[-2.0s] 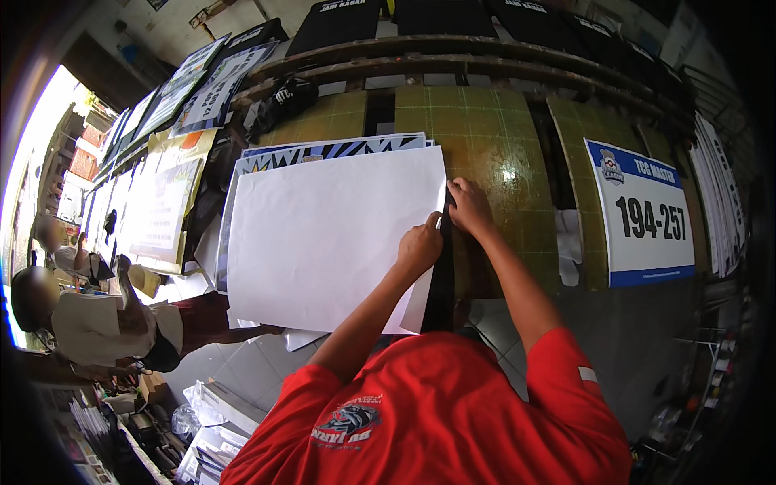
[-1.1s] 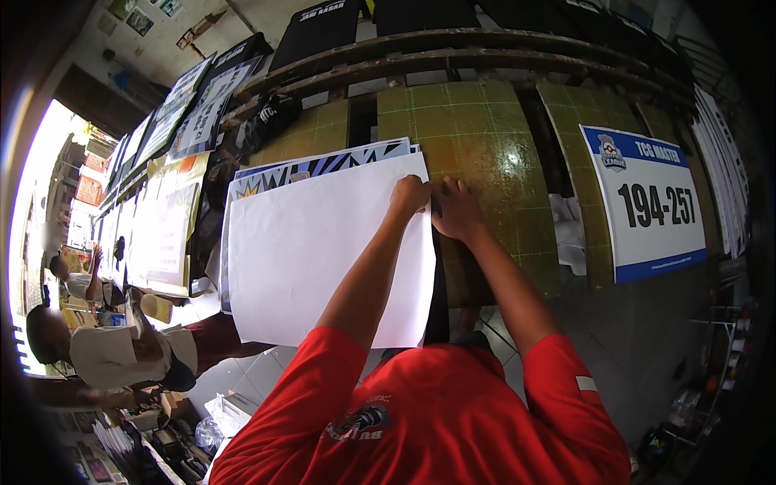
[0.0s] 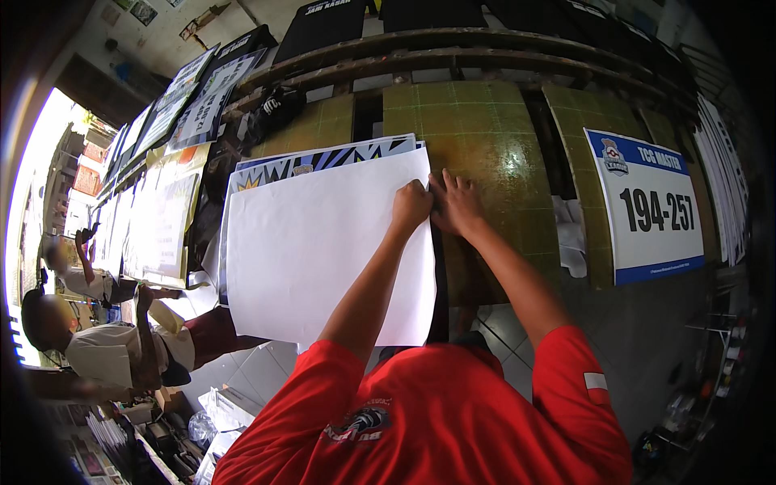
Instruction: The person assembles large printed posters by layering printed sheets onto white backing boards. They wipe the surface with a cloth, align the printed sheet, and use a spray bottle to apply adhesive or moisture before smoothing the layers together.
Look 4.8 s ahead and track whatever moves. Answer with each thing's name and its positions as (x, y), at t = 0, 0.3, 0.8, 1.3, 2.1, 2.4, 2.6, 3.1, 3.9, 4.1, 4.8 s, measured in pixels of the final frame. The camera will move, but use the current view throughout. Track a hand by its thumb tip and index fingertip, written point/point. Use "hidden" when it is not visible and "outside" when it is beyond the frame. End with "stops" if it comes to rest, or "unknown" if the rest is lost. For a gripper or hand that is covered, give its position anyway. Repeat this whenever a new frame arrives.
left hand: (423, 192)/(421, 194) (423, 194)/(421, 195) (416, 192)/(413, 194) (418, 193)/(414, 196) (422, 186)/(422, 163) (414, 187)/(414, 164) (409, 184)/(407, 163) (405, 186)/(401, 170) (390, 189)/(384, 172) (395, 188)/(388, 171) (429, 231)/(418, 185)
right hand: (437, 214)/(434, 174) (437, 215)/(434, 177) (438, 214)/(435, 177) (436, 206)/(435, 175) (437, 181)/(430, 161) (439, 182)/(431, 162) (432, 183)/(430, 162) (422, 199)/(431, 161) (424, 200)/(431, 160) (424, 191)/(436, 152) (417, 257)/(428, 203)

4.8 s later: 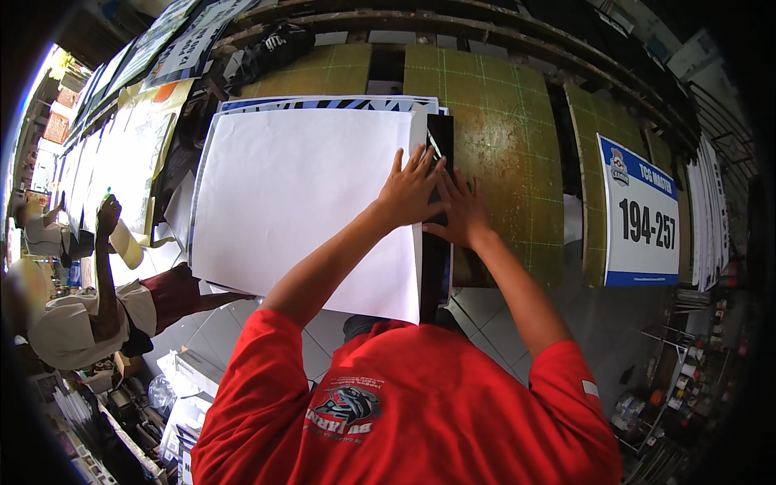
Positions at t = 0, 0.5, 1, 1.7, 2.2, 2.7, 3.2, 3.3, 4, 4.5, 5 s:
black vinyl sheet with white backing: (315, 200) (318, 195) (316, 192) (314, 188) (320, 189) (333, 198) (342, 207) (341, 210) (338, 207) (335, 196) (330, 183)
left hand: (442, 204)/(438, 153) (413, 231)/(413, 156) unknown

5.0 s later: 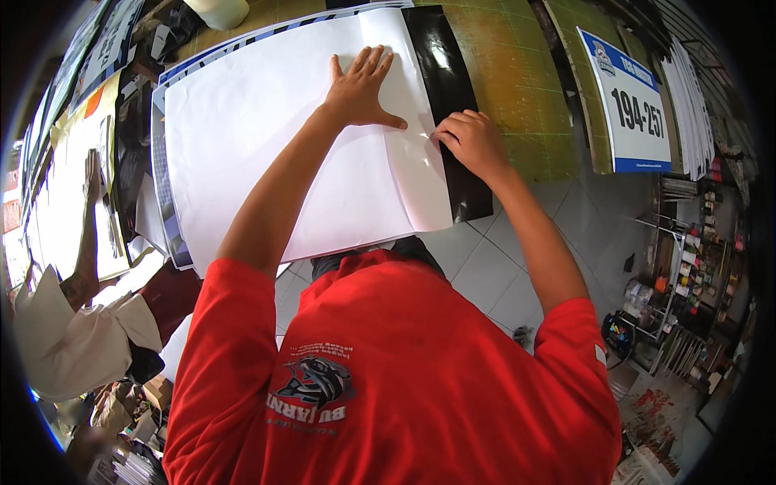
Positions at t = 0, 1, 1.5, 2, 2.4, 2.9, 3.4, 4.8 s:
black vinyl sheet with white backing: (297, 125) (329, 139) (334, 119) (338, 116) (304, 100) (313, 92) stops
white spray bottle with green nozzle: (221, 11) (221, 11) (221, 11) (221, 11) (221, 11) (221, 11) outside (647, 262)
right hand: (440, 136)/(443, 137) (459, 213)/(454, 207) (444, 212)/(449, 186) (446, 224)/(452, 199) (425, 196)/(439, 159) (491, 233)/(505, 212) (473, 279)/(480, 270) (665, 252)/(666, 247)

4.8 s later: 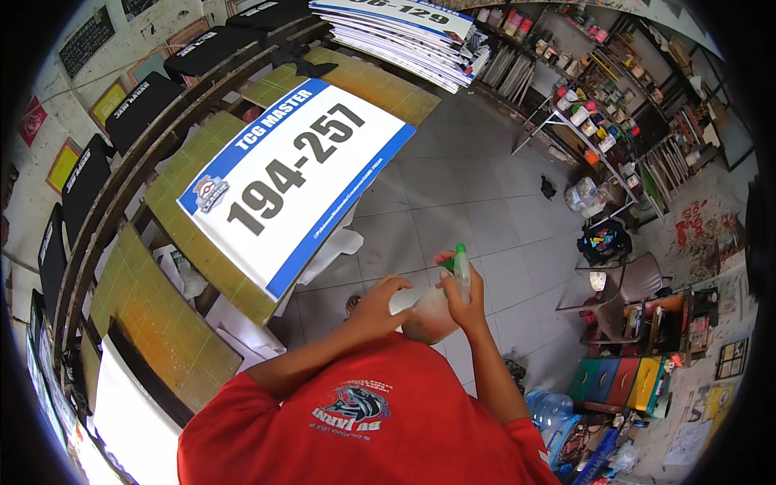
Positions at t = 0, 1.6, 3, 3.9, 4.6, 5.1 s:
white spray bottle with green nozzle: (430, 309) (457, 195) (439, 161) (416, 129) (394, 111) (380, 102)
left hand: (413, 312)/(409, 290) (385, 318)/(384, 327) (367, 300)/(364, 308) (382, 294)/(382, 301) (391, 285)/(397, 290) (396, 293)/(399, 299)
right hand: (442, 272)/(444, 256) (425, 159)/(428, 163) (397, 128)/(401, 134) (370, 103)/(375, 111) (347, 88)/(356, 96) (333, 78)/(343, 85)

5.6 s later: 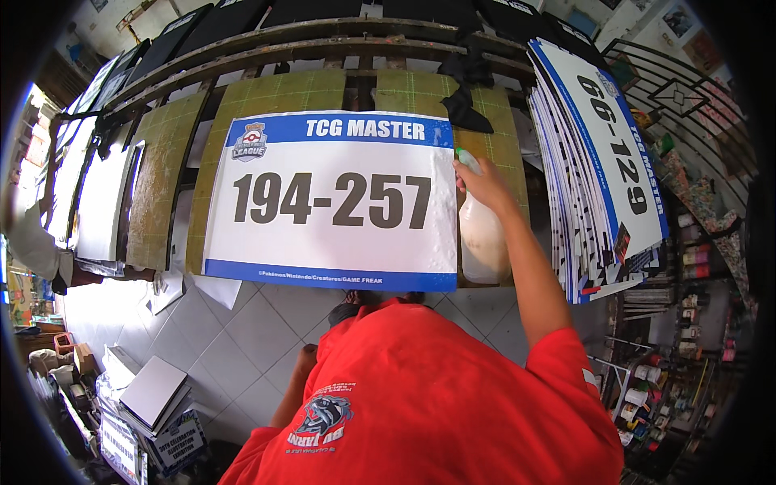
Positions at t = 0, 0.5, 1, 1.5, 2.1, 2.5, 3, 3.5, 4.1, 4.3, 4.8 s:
white spray bottle with green nozzle: (480, 230) (472, 260) (451, 297) (439, 344) (432, 378) (422, 388) (407, 378) (312, 383) (138, 185) (149, 168) (157, 162)
left hand: (321, 347)/(319, 352) (305, 343)/(304, 346) (294, 348)/(293, 351) (313, 382)/(310, 382) (309, 400)/(305, 401) (298, 401)/(297, 400) (252, 414)/(254, 415) (238, 397)/(241, 398) (215, 386)/(215, 387) (203, 379)/(199, 378) (127, 298)/(118, 288)
right hand: (454, 165)/(460, 177) (448, 193)/(458, 200) (431, 229)/(439, 233) (426, 286)/(432, 286) (419, 335)/(427, 335) (410, 348)/(417, 345) (417, 337)/(421, 334) (329, 342)/(335, 311) (125, 144)/(134, 132) (138, 131)/(149, 116) (153, 130)/(160, 118)

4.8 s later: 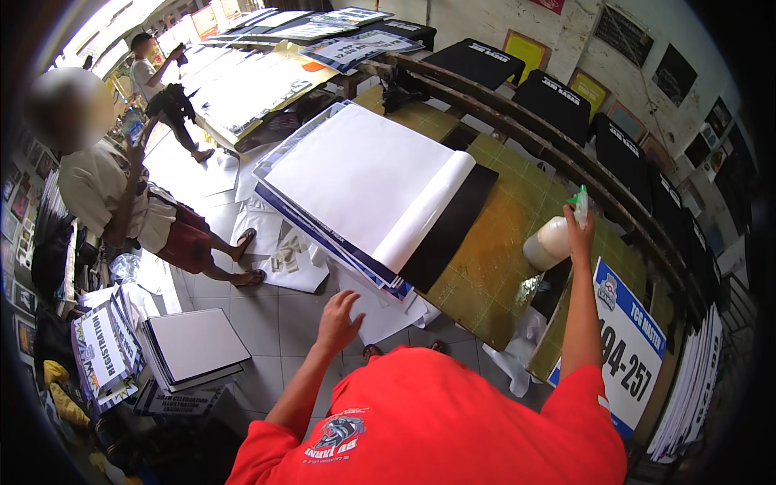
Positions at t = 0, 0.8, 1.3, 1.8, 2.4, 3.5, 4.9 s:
left hand: (361, 315)/(358, 295) (392, 277)/(371, 250) (395, 279)/(379, 253) (397, 274)/(381, 249) (401, 273)/(386, 249) (403, 281)/(401, 258) (394, 276)/(402, 252)
right hand: (567, 208)/(573, 201) (496, 240)/(500, 236) (491, 181)/(496, 177) (439, 187)/(437, 174) (403, 253)/(406, 249) (415, 260)/(421, 248) (399, 272)/(413, 248)

